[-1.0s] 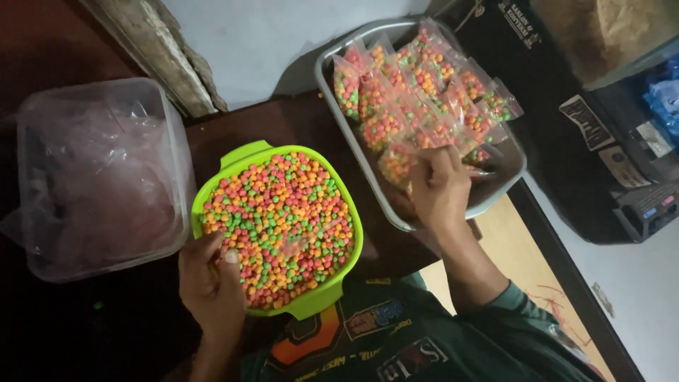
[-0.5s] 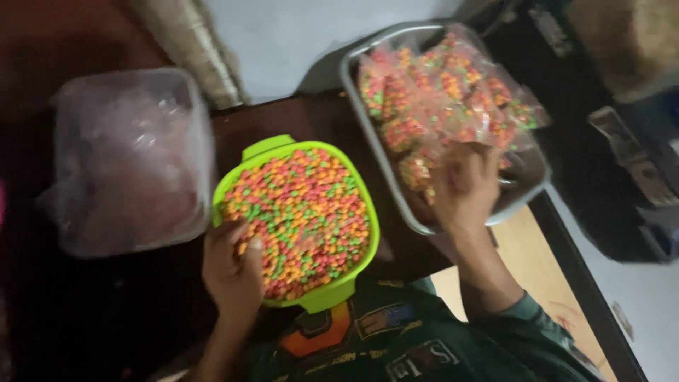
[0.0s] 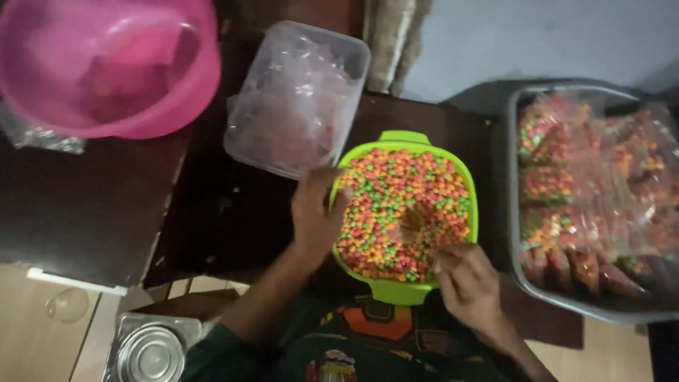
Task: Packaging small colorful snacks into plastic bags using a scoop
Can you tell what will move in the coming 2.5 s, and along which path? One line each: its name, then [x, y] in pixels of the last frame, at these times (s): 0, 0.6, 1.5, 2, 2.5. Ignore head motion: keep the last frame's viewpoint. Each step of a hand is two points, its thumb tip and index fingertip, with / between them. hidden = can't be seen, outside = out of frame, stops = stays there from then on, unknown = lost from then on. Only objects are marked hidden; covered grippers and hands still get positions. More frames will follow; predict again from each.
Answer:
small empty clear plastic bag: hidden hidden [278, 132] [400, 221] [406, 236]
left hand: [341, 187]/[341, 171] [324, 156]/[297, 143] [277, 145]/[282, 137] [406, 232]/[399, 202] [418, 239]/[406, 238]
right hand: [442, 266]/[436, 257] [422, 261]/[419, 253] [433, 264]/[429, 251] [418, 234]/[421, 222] [428, 237]/[421, 229]

